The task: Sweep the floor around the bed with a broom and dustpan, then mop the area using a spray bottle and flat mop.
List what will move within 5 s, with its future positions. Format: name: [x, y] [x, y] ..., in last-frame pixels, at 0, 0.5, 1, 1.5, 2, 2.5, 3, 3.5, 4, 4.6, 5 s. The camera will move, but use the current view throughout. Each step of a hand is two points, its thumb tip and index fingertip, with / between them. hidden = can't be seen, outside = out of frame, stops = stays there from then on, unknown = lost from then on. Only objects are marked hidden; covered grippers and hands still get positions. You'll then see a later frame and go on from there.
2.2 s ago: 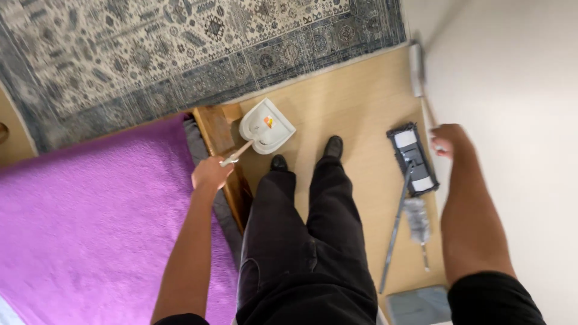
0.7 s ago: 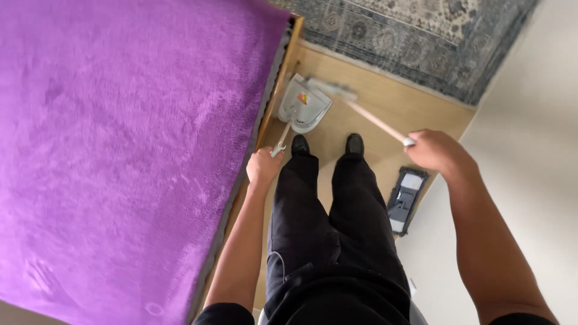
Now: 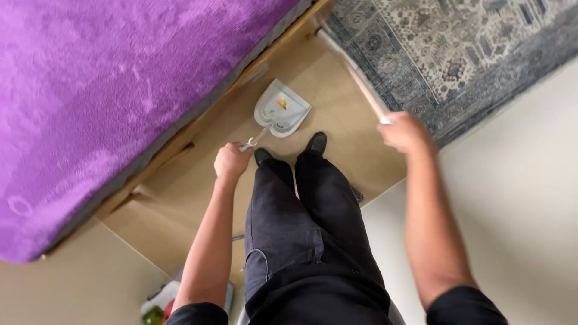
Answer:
white long-handled dustpan: [281, 109] [262, 128] [249, 135] [308, 125] [377, 124] [375, 141] [355, 147] [346, 148] [345, 147] [350, 151] [354, 147]
broom with wooden handle: [359, 79] [334, 81] [286, 155] [362, 164] [409, 203] [423, 195] [375, 171] [355, 153] [352, 149] [360, 151] [364, 144]
left hand: [253, 148]/[243, 150] [230, 194]/[226, 197] [221, 207]/[217, 211] [300, 188]/[299, 176] [418, 229]/[431, 212] [404, 185]/[410, 180] [380, 164]/[378, 165] [370, 161]/[369, 161] [360, 152]/[355, 152] [384, 166]/[376, 165] [415, 173]/[408, 168]
right hand: [383, 131]/[381, 125] [353, 128]/[355, 125] [324, 207]/[326, 207] [370, 255]/[368, 236] [454, 311]/[444, 304] [492, 303]/[484, 280] [396, 215]/[395, 204] [407, 185]/[404, 178] [401, 170]/[395, 160] [424, 193]/[420, 185] [436, 216]/[422, 201]

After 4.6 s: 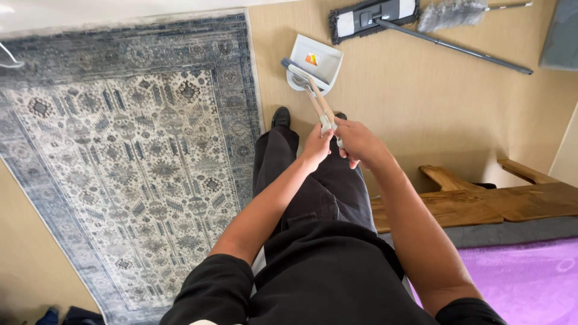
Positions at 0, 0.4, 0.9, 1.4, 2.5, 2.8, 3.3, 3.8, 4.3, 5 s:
white long-handled dustpan: [312, 66] [307, 68] [279, 46] [275, 21] stops
broom with wooden handle: [318, 95] [303, 83] [270, 36] outside outside stops
fluffy gray duster: [459, 13] [459, 13] [459, 13] [459, 13] [459, 13] [459, 13] [459, 13] [459, 13] [432, 3] outside
left hand: [332, 127]/[335, 126] [312, 103]/[311, 104] [266, 28]/[274, 26] outside [490, 124]/[496, 113] [559, 95]/[565, 83] outside/[571, 39] [505, 6]/[503, 6] [450, 16]/[457, 9] outside
right hand: [336, 128]/[328, 122] [343, 102]/[336, 102] [368, 159]/[360, 164] [352, 193]/[345, 197] [469, 189]/[459, 183] outside/[564, 139] outside [526, 46]/[516, 46] [482, 56]/[481, 56] outside

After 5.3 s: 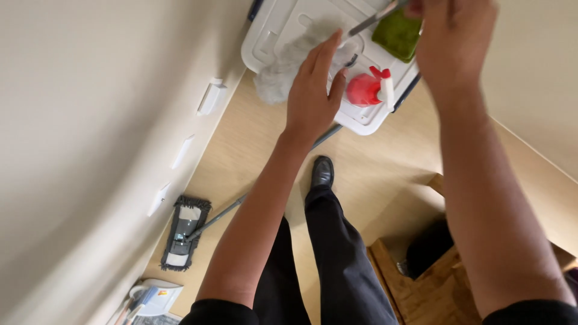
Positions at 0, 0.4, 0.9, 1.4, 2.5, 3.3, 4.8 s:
gray flat mop: [184, 235] [184, 235] [184, 235] [184, 235] [174, 240] [220, 299] [188, 229]
fluffy gray duster: [298, 63] [380, 16] [369, 15] [345, 30] [345, 30] [345, 30] hidden
red spray bottle: [368, 89] [368, 89] [368, 89] [368, 89] [376, 175] outside outside
left hand: [340, 75]/[335, 35] [331, 114]/[330, 86] [329, 105]/[327, 83] [322, 143]/[321, 130] [302, 169]/[297, 166] outside outside
right hand: outside/[429, 7] outside [435, 7]/[439, 14] [383, 83]/[380, 69] [376, 180]/[379, 167] outside outside

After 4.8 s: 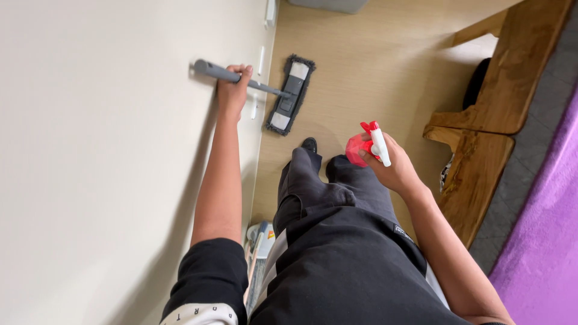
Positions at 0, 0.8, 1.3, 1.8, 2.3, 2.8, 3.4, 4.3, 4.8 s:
red spray bottle: [365, 148] [417, 180] [405, 168] [510, 218] [557, 242] [550, 245] [530, 233] [489, 216] [488, 216]
left hand: [250, 65]/[250, 74] [229, 71]/[229, 81] [347, 134]/[345, 117] [544, 202]/[556, 187] outside outside [555, 198]/[547, 196] [490, 193]/[481, 193] [489, 194]/[480, 195]
right hand: [361, 153]/[365, 127] [414, 182]/[418, 162] [403, 169]/[408, 154] [490, 213]/[503, 197] [534, 238]/[547, 221] [531, 233]/[556, 203] [515, 220]/[530, 202] [493, 190]/[496, 187] [492, 192]/[495, 185]

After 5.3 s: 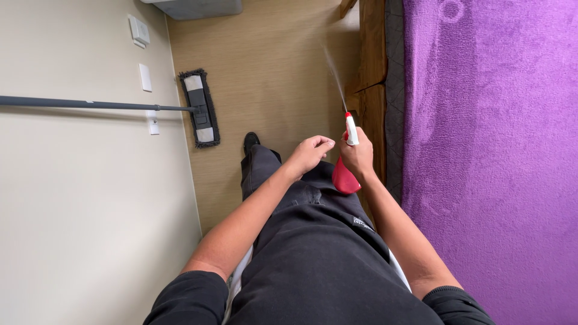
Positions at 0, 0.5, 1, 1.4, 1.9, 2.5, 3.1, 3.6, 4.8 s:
gray flat mop: [199, 108] [199, 108] [199, 108] [199, 108] [199, 108] [199, 108] [197, 110] [191, 90] [200, 77]
red spray bottle: [346, 167] [345, 170] [342, 167] [353, 172] [350, 172] [300, 140] [207, 41] outside outside
left hand: [332, 142]/[333, 145] [333, 144]/[334, 146] [329, 144]/[330, 146] [332, 146]/[333, 147] [330, 152]/[326, 148] [228, 104]/[219, 100] [67, 101]/[79, 108] [91, 5]/[96, 21] [189, 70]/[183, 72]
right hand: [343, 138]/[346, 135] [337, 141]/[341, 140] [336, 137]/[339, 134] [350, 140]/[353, 138] [343, 140]/[347, 139] [298, 121]/[305, 112] [230, 43]/[241, 43] outside [123, 45]/[135, 66]

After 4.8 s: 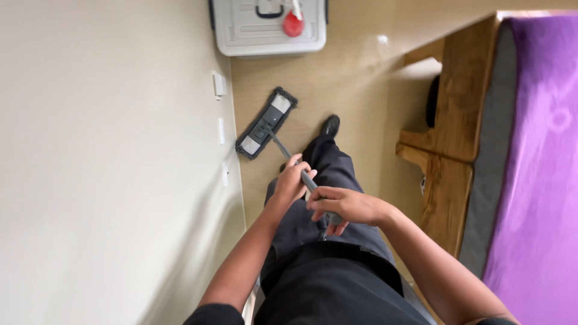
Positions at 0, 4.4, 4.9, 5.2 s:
gray flat mop: [266, 125] hidden [372, 85] [377, 37]
left hand: [315, 172]/[307, 172] [302, 109]/[295, 99] [375, 195]/[374, 175] [324, 107]/[310, 99]

